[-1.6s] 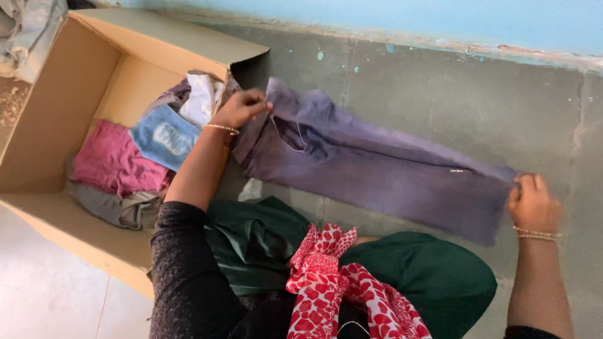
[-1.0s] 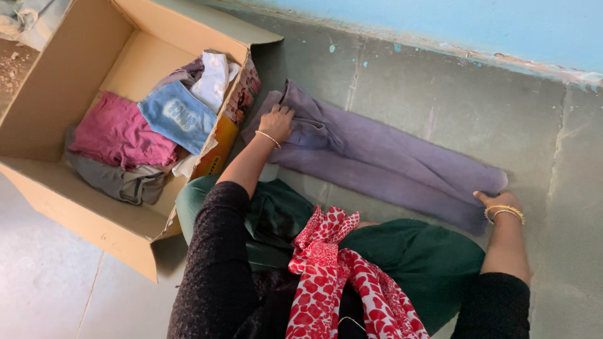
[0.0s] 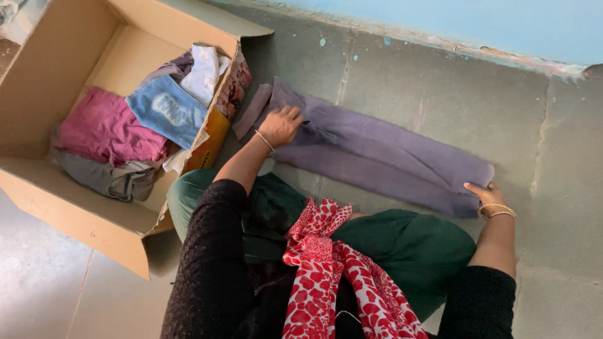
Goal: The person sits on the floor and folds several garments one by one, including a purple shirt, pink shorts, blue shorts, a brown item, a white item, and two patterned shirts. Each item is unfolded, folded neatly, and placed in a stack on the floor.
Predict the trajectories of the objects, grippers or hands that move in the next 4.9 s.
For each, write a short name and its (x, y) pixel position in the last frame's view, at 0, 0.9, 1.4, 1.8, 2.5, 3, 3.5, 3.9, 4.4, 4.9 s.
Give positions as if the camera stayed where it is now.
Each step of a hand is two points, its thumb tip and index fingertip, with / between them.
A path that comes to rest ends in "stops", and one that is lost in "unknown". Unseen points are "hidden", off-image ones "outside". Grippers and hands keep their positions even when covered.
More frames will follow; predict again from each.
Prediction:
purple polo shirt: (367, 153) (326, 135) (333, 136) (326, 136) (334, 132) (326, 132) (327, 135) (356, 138) (359, 134) (352, 142)
left hand: (292, 130)/(298, 121) (328, 142)/(318, 134) (338, 142)/(331, 113) (364, 140)/(369, 120) (362, 150)/(367, 124) (342, 145)/(350, 122) (353, 159)/(346, 132) (402, 138)/(389, 125) (354, 120)/(369, 117) (336, 133)/(327, 124)
right hand: (463, 180)/(474, 180) (359, 146)/(381, 125) (394, 143)/(407, 147) (434, 127)/(439, 129) (521, 147)/(529, 142) (399, 148)/(408, 149) (394, 150)/(399, 151) (417, 137)/(421, 136) (413, 124)/(394, 119) (414, 130)/(407, 129)

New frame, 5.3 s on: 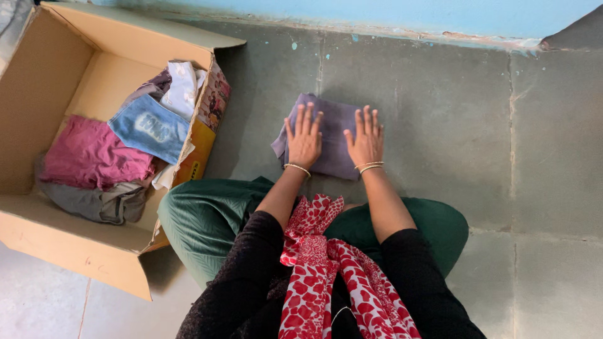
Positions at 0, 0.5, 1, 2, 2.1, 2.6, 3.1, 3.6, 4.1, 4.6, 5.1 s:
purple polo shirt: (330, 137) (328, 144) (323, 145) (319, 134) (324, 137) (325, 149) (329, 149) (313, 112) (290, 82) stops
left hand: (319, 134)/(316, 112) (327, 138)/(319, 113) (314, 137)/(307, 113) (278, 127)/(272, 114) (296, 132)/(289, 115) (294, 145)/(283, 140) (325, 168)/(313, 136) (327, 153)/(325, 131) (309, 119)/(304, 98) (296, 104)/(290, 75) (175, 167)/(161, 142)
right hand: (348, 132)/(360, 112) (329, 151)/(340, 127) (325, 153)/(336, 129) (341, 127)/(341, 125) (351, 131)/(349, 128) (357, 133)/(364, 133) (373, 137)/(381, 136) (367, 148)/(393, 142) (355, 139)/(390, 131) (357, 139)/(393, 131) (351, 152)/(380, 138)

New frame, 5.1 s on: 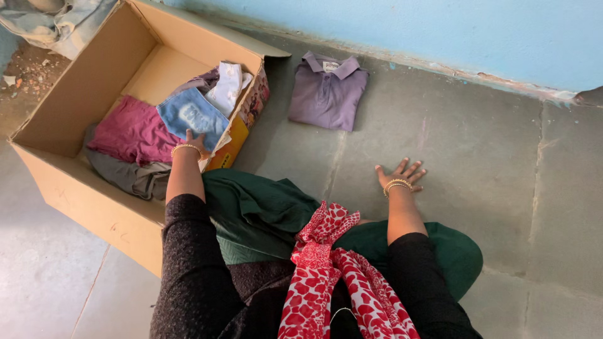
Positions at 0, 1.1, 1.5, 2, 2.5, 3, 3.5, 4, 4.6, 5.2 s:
pink shorts: (134, 133) (213, 75) (376, 147) (371, 164) (357, 189) (355, 157) (367, 160) (374, 155) (372, 153) (368, 184)
left hand: (211, 151)/(204, 127) (223, 83)/(230, 70) (339, 123)/(352, 113) (332, 148)/(335, 126) (348, 174)/(359, 163) (331, 142)/(332, 133) (348, 156)/(349, 147) (364, 179)/(366, 170) (358, 173)/(363, 149) (355, 178)/(366, 175)
right hand: (377, 167)/(408, 159) (366, 159)/(374, 147) (380, 149)/(397, 133) (389, 154)/(390, 162) (356, 182)/(361, 174) (377, 168)/(372, 159) (378, 178)/(390, 144) (376, 173)/(392, 137) (381, 167)/(381, 146) (410, 146)/(390, 130)

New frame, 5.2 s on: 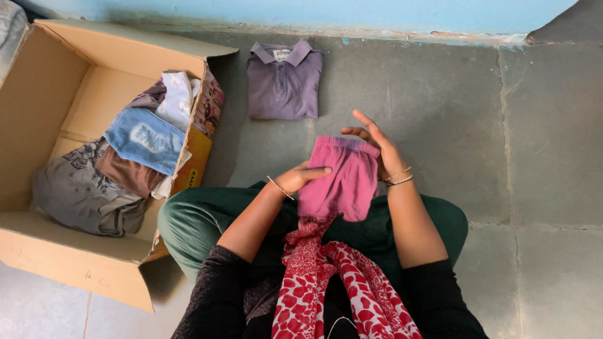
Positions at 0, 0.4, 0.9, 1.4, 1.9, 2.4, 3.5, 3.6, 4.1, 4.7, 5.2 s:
pink shorts: (339, 177) (323, 156) (333, 145) (306, 150) (287, 146) (263, 148) stops
blue denim shorts: (145, 138) (145, 138) (145, 138) (145, 138) (145, 138) (145, 138) (145, 138) (145, 138) (140, 131) (144, 134) (141, 124)
left hand: (326, 172)/(337, 166) (302, 136)/(314, 135) (312, 155)/(303, 126) (281, 157)/(277, 149) (301, 167)/(305, 147) (277, 165)/(275, 142) (257, 122)/(262, 105) (226, 108)/(230, 92) (171, 162)/(169, 151) (156, 155)/(131, 146) (172, 146)/(163, 134)
right hand: (373, 129)/(351, 116) (372, 134)/(340, 135) (363, 139)/(365, 117) (333, 134)/(331, 127) (336, 143)/(340, 124) (337, 149)/(338, 136) outside/(355, 337) outside outside/(342, 276) (332, 164)/(337, 144) (327, 163)/(336, 137)

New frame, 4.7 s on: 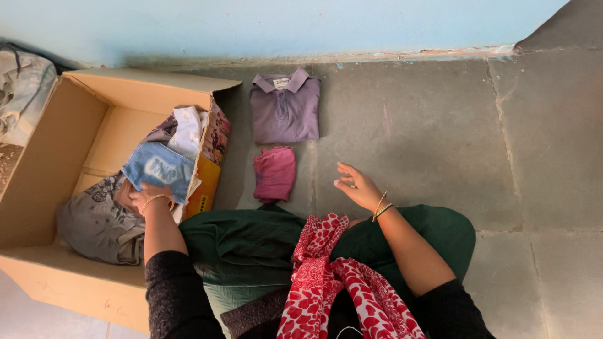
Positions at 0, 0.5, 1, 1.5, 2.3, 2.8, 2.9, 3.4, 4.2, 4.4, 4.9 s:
blue denim shorts: (160, 169) (157, 160) (112, 160) (335, 170) (323, 168) (329, 176) (331, 182) (344, 179) (323, 177) (333, 179) (334, 179)
left hand: (171, 187)/(148, 181) (186, 178)/(177, 167) (143, 163)/(100, 154) (315, 178)/(308, 151) (319, 186)/(314, 171) (314, 180)/(313, 174) (315, 182)/(315, 175) (325, 197)/(319, 164) (303, 165)/(311, 162) (310, 171)/(300, 153) (315, 185)/(315, 159)
right hand: (336, 184)/(340, 164) (331, 183)/(338, 158) (331, 184)/(338, 157) (340, 182)/(340, 165) (334, 188)/(336, 170) (346, 183)/(348, 175) (348, 180)/(348, 173) (358, 175)/(360, 165) (342, 175)/(344, 148) (346, 172)/(352, 141) (359, 164)/(357, 151)

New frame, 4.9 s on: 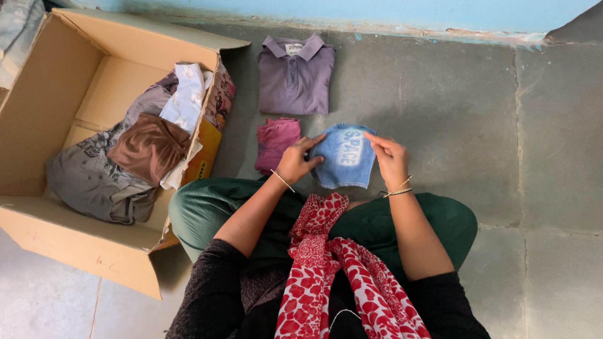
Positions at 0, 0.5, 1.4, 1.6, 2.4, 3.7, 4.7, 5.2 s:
blue denim shorts: (343, 156) (341, 157) (327, 159) (323, 159) (319, 153) stops
brown garment: (150, 149) (150, 149) (150, 149) (150, 149) (139, 149) (163, 131) (317, 172) (309, 172)
left hand: (321, 161)/(324, 133) (321, 159)/(323, 131) (325, 202)/(330, 185) (325, 201)/(328, 186) (175, 116)/(178, 100) (158, 115)/(152, 123) (319, 155)/(319, 147) (312, 153)/(313, 143)
right hand: (369, 143)/(370, 129) (361, 155)/(368, 126) (345, 189)/(346, 162) (345, 189)/(346, 164) (341, 181)/(341, 160) (337, 176)/(335, 157) (335, 162)/(334, 152) (327, 168)/(326, 160)

